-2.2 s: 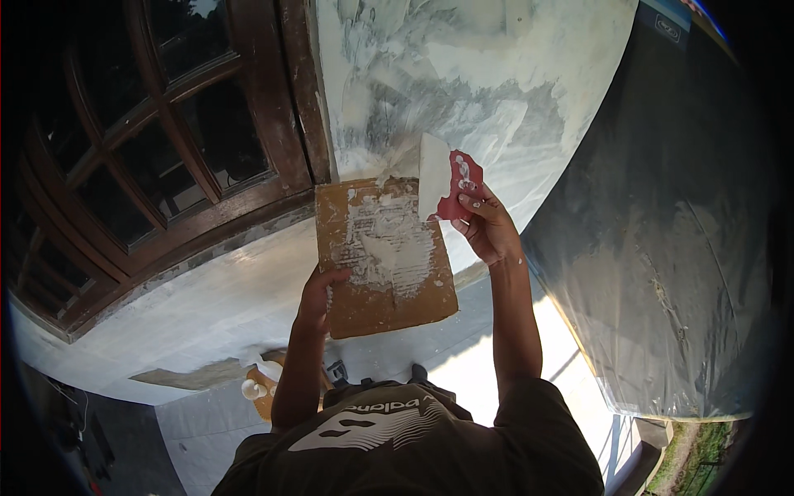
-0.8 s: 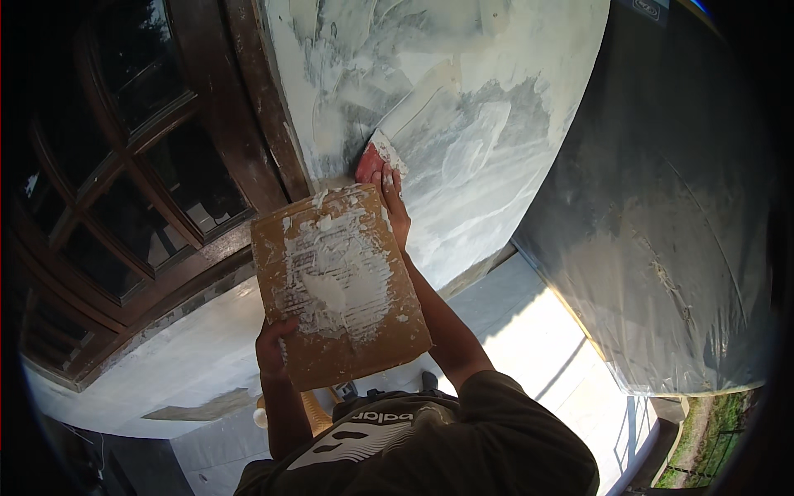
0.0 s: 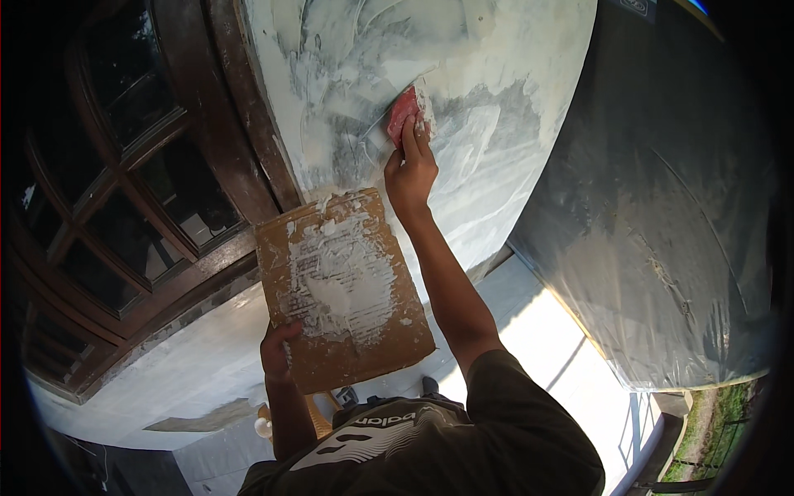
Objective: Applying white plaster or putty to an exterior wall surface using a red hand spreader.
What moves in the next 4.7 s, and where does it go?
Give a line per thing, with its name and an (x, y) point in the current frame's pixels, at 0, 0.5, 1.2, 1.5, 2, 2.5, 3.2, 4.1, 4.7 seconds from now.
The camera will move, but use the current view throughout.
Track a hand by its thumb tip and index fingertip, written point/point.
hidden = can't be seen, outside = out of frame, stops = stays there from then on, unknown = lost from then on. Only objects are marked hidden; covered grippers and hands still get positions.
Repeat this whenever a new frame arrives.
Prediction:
brown cardboard sheet with putty: (341, 288) (336, 295) (334, 297) (337, 300) (335, 294) (335, 296) (334, 297) (339, 304) (344, 308)
red putty spreader: (409, 115) (373, 153) (433, 169) (375, 151) (401, 147) (339, 188) (394, 172) (336, 176) (408, 249)
left hand: (292, 326)/(294, 297) (285, 335)/(287, 307) (285, 335)/(288, 304) (287, 340)/(288, 309) (286, 333)/(286, 303) (285, 333)/(286, 306) (288, 340)/(287, 308) (306, 349)/(295, 324) (310, 353)/(300, 329)
right hand: (407, 148)/(411, 116) (367, 179)/(371, 153) (429, 196)/(439, 171) (369, 174)/(375, 152) (398, 179)/(408, 150) (360, 216)/(366, 197) (402, 180)/(398, 174) (330, 208)/(338, 174) (363, 272)/(361, 256)

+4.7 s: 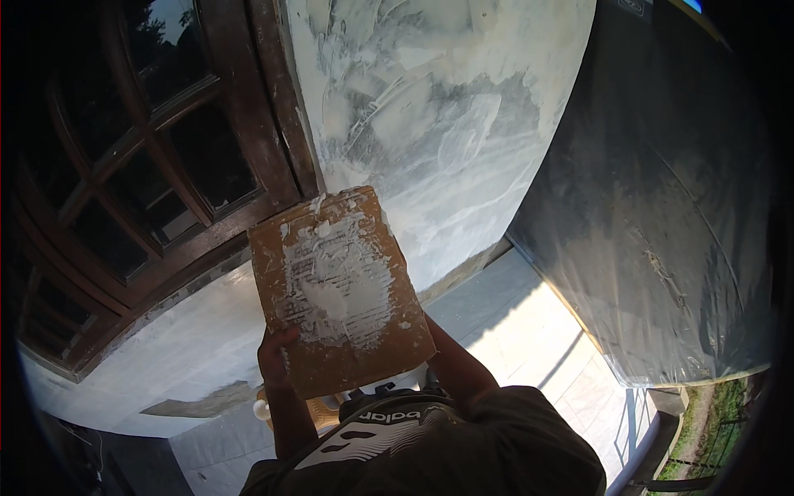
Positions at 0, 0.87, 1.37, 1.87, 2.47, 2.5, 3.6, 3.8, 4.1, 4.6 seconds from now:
brown cardboard sheet with putty: (337, 291) (428, 418) (478, 420) (461, 393) (418, 307) (418, 303) (441, 249) (437, 245) (433, 247) (422, 257)
red putty spreader: (420, 245) (513, 428) (534, 421) (521, 398) (520, 268) (520, 263) (502, 134) (557, 128) (510, 106) (476, 126)
left hand: (287, 332)/(286, 303) (408, 447)/(402, 417) (462, 440)/(452, 413) (435, 415)/(433, 389) (374, 326)/(382, 299) (374, 322)/(381, 295) (391, 284)/(388, 253) (384, 278)/(382, 247) (377, 281)/(375, 249) (360, 292)/(361, 255)
right hand: (373, 255)/(376, 236) (534, 430)/(539, 401) (550, 419)/(552, 395) (545, 397)/(535, 369) (538, 294)/(523, 258) (540, 287)/(524, 250) (495, 164)/(494, 141) (546, 152)/(558, 128) (501, 136)/(511, 107) (467, 162)/(467, 132)

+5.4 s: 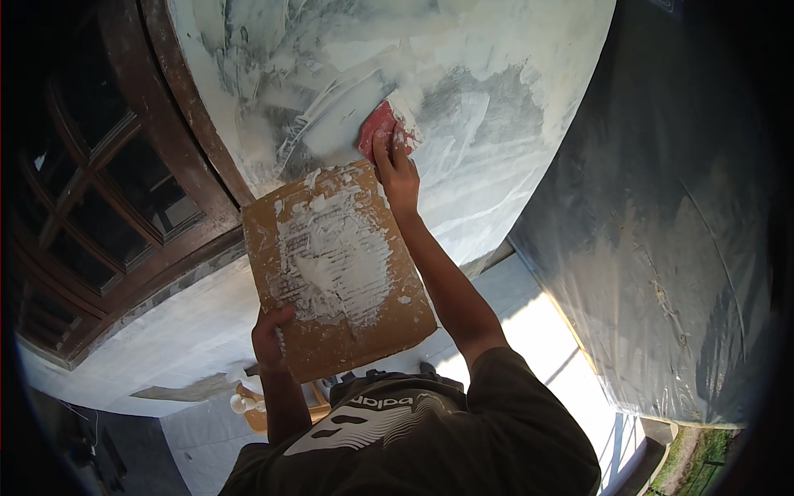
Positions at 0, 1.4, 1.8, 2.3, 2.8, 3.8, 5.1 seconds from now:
brown cardboard sheet with putty: (336, 269) hidden (332, 260) (329, 259) (345, 263) (298, 344) (237, 325)
red putty spreader: (390, 128) (389, 117) (367, 152) (430, 101) (394, 150) (333, 333) (292, 262)
right hand: (385, 164)/(381, 134) (384, 148)/(386, 116) (361, 193)/(369, 170) (425, 126)/(433, 104) (384, 180)/(392, 156) (347, 325)/(347, 305) (294, 278)/(301, 242)

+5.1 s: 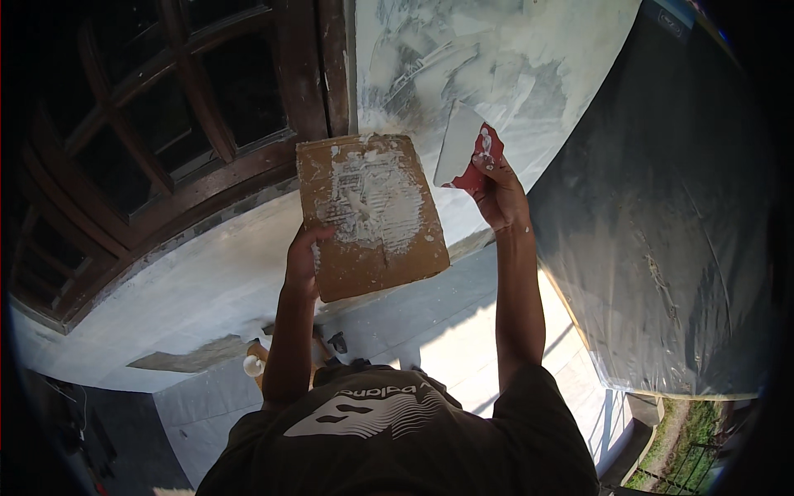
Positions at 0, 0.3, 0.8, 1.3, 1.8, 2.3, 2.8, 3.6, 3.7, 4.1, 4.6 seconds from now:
brown cardboard sheet with putty: (370, 217) (340, 208) (336, 208) (335, 207) (336, 208) (320, 200) (311, 220) (322, 216) (320, 221) (314, 232) (409, 247)
red putty spreader: (468, 150) (448, 102) (408, 119) (416, 104) (444, 127) (400, 97) (414, 146) (375, 125) (374, 137) (442, 163) (449, 222)
left hand: (326, 230)/(331, 208) (291, 219)/(302, 198) (280, 223)/(288, 210) (278, 225)/(285, 213) (279, 227)/(285, 210) (263, 220)/(269, 204) (255, 243)/(262, 225) (265, 239)/(270, 223) (261, 246)/(266, 231) (266, 257)/(271, 238) (372, 265)/(371, 243)
right hand: (477, 159)/(472, 139) (448, 116)/(454, 106) (403, 146)/(408, 124) (410, 130)/(419, 103) (433, 148)/(446, 126) (394, 125)/(403, 97) (408, 167)/(418, 142) (358, 153)/(373, 131) (362, 172)/(373, 147) (453, 180)/(462, 159) (466, 215)/(459, 186)

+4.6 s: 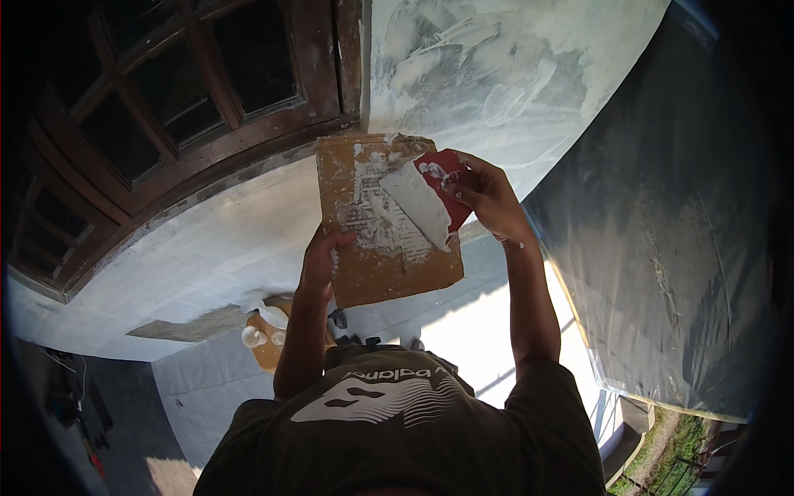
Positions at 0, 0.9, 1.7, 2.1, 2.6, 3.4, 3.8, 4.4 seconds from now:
brown cardboard sheet with putty: (387, 219) (457, 228) (346, 189) (326, 185) (333, 175) (339, 180) (345, 183) (347, 180)
red putty spreader: (429, 195) (506, 195) (442, 43) (416, 81) (452, 49) (422, 105) (485, 77) (433, 64)
left hand: (345, 235)/(348, 212) (418, 241)/(421, 223) (291, 210)/(300, 188) (272, 210)/(282, 187) (279, 199)/(290, 175) (285, 201)/(295, 178) (291, 203)/(300, 180) (293, 197)/(302, 176)
right hand: (448, 188)/(443, 156) (528, 195)/(511, 176) (444, 67)/(442, 38) (409, 101)/(407, 78) (449, 79)/(446, 47) (418, 124)/(414, 102) (485, 104)/(490, 76) (428, 84)/(428, 59)

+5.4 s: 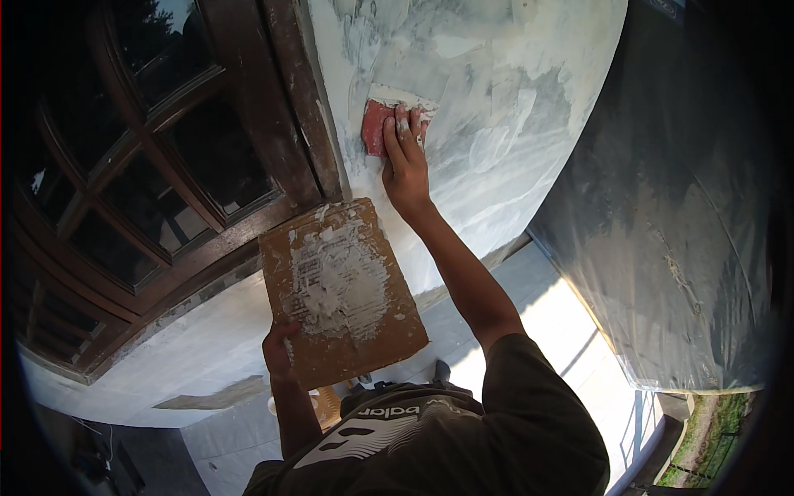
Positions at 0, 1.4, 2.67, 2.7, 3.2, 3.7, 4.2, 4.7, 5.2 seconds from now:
brown cardboard sheet with putty: (340, 293) (391, 280) (452, 243) (453, 242) (435, 255) (415, 269) (376, 300) (454, 333) (530, 376)
red putty spreader: (397, 122) (497, 118) (518, 101) (516, 103) (496, 165) (458, 151) (491, 246) (539, 309) (585, 356)
left hand: (291, 326)/(295, 298) (338, 314)/(341, 285) (407, 272)/(405, 245) (408, 272)/(406, 245) unknown
right hand: (397, 148)/(387, 119) (499, 150)/(503, 115) (520, 125)/(520, 99) (516, 127)/(517, 103) (499, 180)/(497, 161) (461, 169)/(457, 150) (490, 265)/(494, 252) (555, 314)/(549, 297) (596, 354)/(595, 334)

